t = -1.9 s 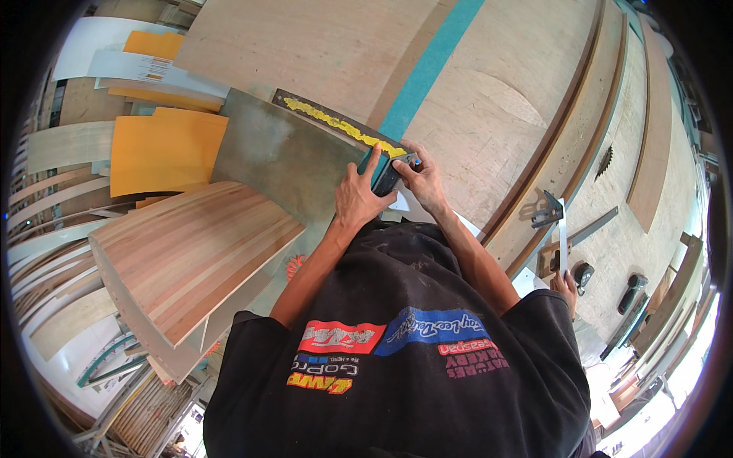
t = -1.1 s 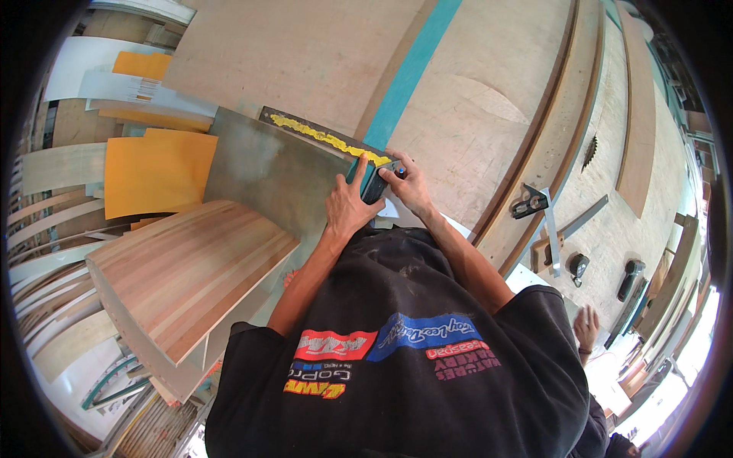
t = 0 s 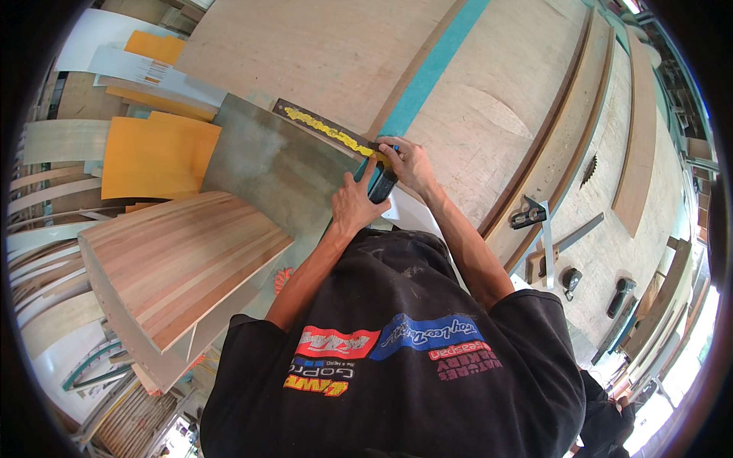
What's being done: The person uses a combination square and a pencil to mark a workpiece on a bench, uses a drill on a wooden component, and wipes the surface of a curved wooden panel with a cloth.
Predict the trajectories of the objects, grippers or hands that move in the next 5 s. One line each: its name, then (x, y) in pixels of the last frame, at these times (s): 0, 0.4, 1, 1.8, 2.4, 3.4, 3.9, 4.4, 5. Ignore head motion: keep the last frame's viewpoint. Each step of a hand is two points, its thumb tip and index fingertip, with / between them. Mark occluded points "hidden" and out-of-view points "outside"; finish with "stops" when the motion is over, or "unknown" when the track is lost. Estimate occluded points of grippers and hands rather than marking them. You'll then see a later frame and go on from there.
black and yellow try square: (339, 135) (340, 135) (377, 128) (566, 330) (534, 355) (601, 322) (610, 335) (602, 330) (598, 312)
blue pencil: (395, 149) (419, 151) (425, 169) (525, 340) (500, 373) (572, 351) hidden hidden hidden
steel combination square: (543, 229) (543, 229) (543, 229) (543, 229) (534, 232) (583, 275) (584, 290) (582, 287) (577, 287)
long teal edging strip: (428, 71) (424, 74) (438, 69) (507, 73) stops
left hand: (387, 202)/(373, 155) (386, 202)/(372, 154) (352, 174)/(332, 152) (383, 162)/(376, 143) (531, 232)/(533, 219) (593, 274)/(586, 273) (592, 287)/(592, 271) (571, 302)/(561, 306) (560, 305)/(555, 299)
right hand: (383, 148)/(382, 141) (412, 151)/(412, 152) (410, 164)/(407, 170) (535, 338)/(531, 341) (507, 373)/(506, 374) (579, 345)/(579, 346) (595, 354)/(597, 343) (584, 350)/(583, 350) (579, 332)/(574, 330)

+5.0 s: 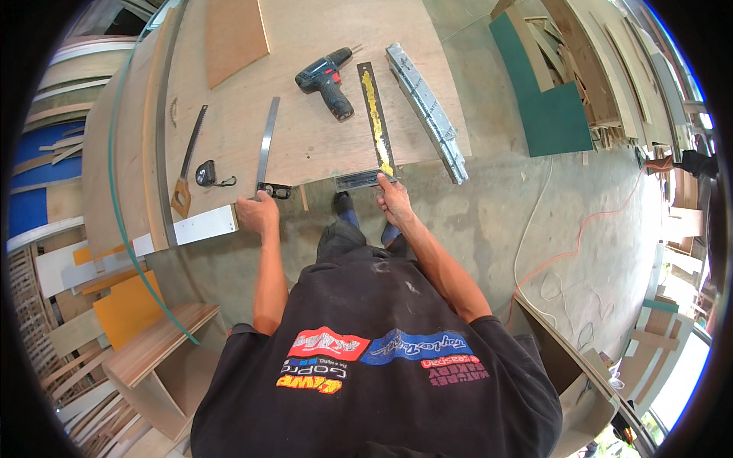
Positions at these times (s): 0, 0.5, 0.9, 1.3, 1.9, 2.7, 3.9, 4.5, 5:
black and yellow try square: (377, 127) (378, 127) (376, 126) (377, 124) (381, 129) (381, 130) (377, 124) (372, 116) (399, 124)
blue pencil: hidden hidden (399, 196) (413, 106) (384, 75) (381, 73) (408, 183) (454, 105) (431, 13)
bundle of metal drawer slides: (429, 111) (429, 111) (429, 111) (429, 111) (429, 111) (429, 111) (429, 111) (417, 88) (415, 31)
left hand: (259, 191)/(242, 195) (362, 188)/(385, 162) (361, 191)/(383, 161) (365, 192)/(384, 161) (367, 197)/(386, 162) (367, 200)/(387, 162) (369, 189)/(383, 156) (387, 179)/(379, 154) (420, 172)/(418, 168)
right hand: (379, 175)/(377, 179) (380, 178)/(376, 187) (390, 191)/(393, 201) (404, 100)/(401, 109) (377, 70)/(379, 68) (377, 70)/(377, 70) (411, 180)/(409, 181) (429, 128)/(448, 101) (409, 40)/(419, 17)

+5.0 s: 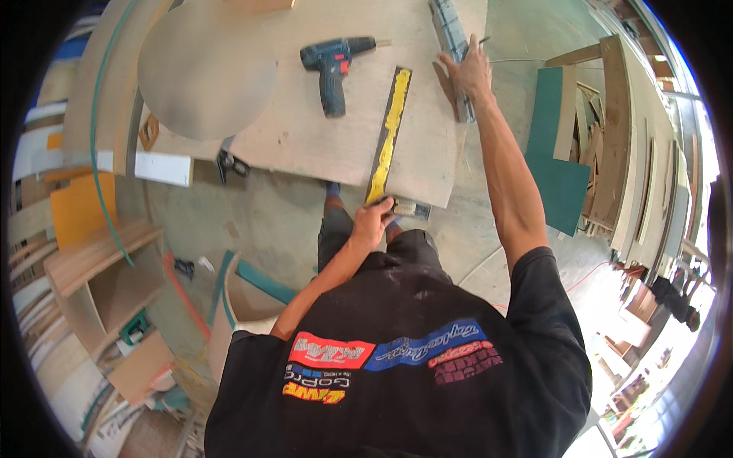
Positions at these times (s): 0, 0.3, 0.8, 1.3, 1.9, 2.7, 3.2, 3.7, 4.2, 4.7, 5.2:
blue pencil: (482, 41) (424, 149) (401, 192) (400, 200) (401, 198) (406, 195) stops
right hand: (443, 58)/(468, 39) (412, 184)/(415, 146) (412, 219)/(397, 197) (412, 222)/(399, 205) stops

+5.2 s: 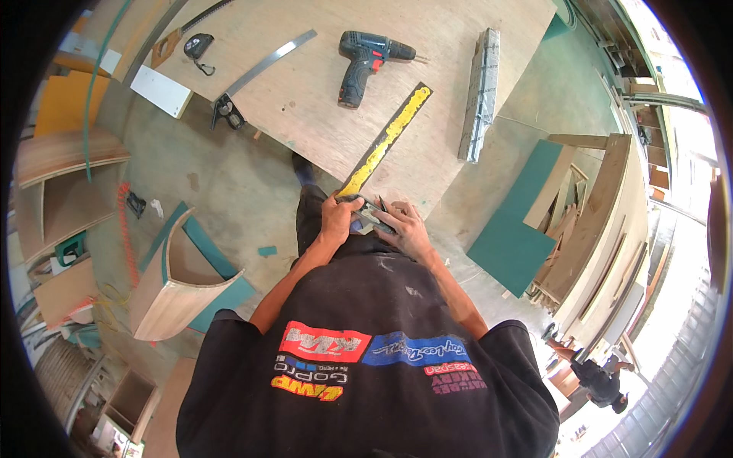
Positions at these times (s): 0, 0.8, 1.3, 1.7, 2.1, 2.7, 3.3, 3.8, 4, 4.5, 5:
black and yellow try square: (384, 144) (383, 145) (382, 145) (384, 146) (384, 142) (383, 144) (380, 147) (382, 146) (387, 150) (395, 132) (375, 151)
blue pencil: (383, 205) (383, 202) (400, 193) (403, 191) (400, 189) (400, 187) (401, 189) (398, 192) (399, 197) (444, 219) (417, 223)
left hand: (362, 198)/(360, 189) (361, 198)/(360, 191) (362, 198)/(362, 195) (361, 197)/(364, 193) (358, 201)/(361, 196) (362, 202)/(363, 205) (363, 197)/(365, 197) (362, 193)/(360, 189) (366, 194)/(361, 188) (371, 171)/(372, 166) (325, 178)/(340, 182)
right hand: (380, 231)/(376, 212) (380, 229)/(378, 208) (381, 230)/(392, 199) (379, 230)/(394, 194) (379, 232)/(392, 190) (384, 233)/(394, 190) (383, 231)/(394, 190) (380, 229)/(390, 193) (379, 228)/(392, 196) (417, 222)/(443, 204) (400, 230)/(416, 210)

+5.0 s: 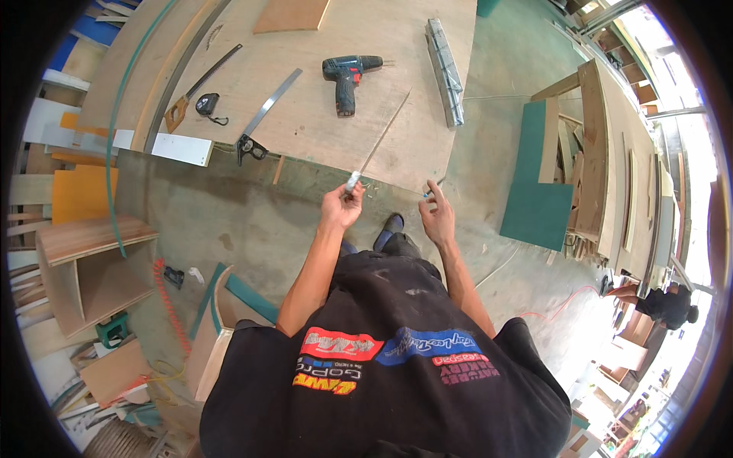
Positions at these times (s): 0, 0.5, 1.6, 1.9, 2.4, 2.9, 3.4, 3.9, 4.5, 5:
black and yellow try square: (379, 142) (366, 138) (375, 136) (388, 127) (393, 121) (401, 105) (361, 116) hidden hidden hidden
blue pencil: (434, 188) (414, 149) (405, 146) (405, 146) (405, 146) (405, 146) (405, 146) hidden hidden hidden
left hand: (346, 184)/(361, 186) (335, 182)/(354, 193) (355, 192)/(365, 191) (362, 196)/(367, 188) (332, 205)/(339, 200) (250, 239)/(261, 233) (234, 259)/(243, 255) (198, 266)/(206, 265) (223, 327)/(229, 331) (233, 346)/(244, 363)
right hand: (424, 204)/(431, 182) (412, 173)/(413, 153) (369, 169)/(360, 167) (377, 168)/(363, 154) (399, 136)/(388, 135) (398, 125)/(416, 119) (275, 122)/(280, 110) (189, 111)/(192, 96) (143, 213)/(144, 212) (184, 261)/(182, 262)

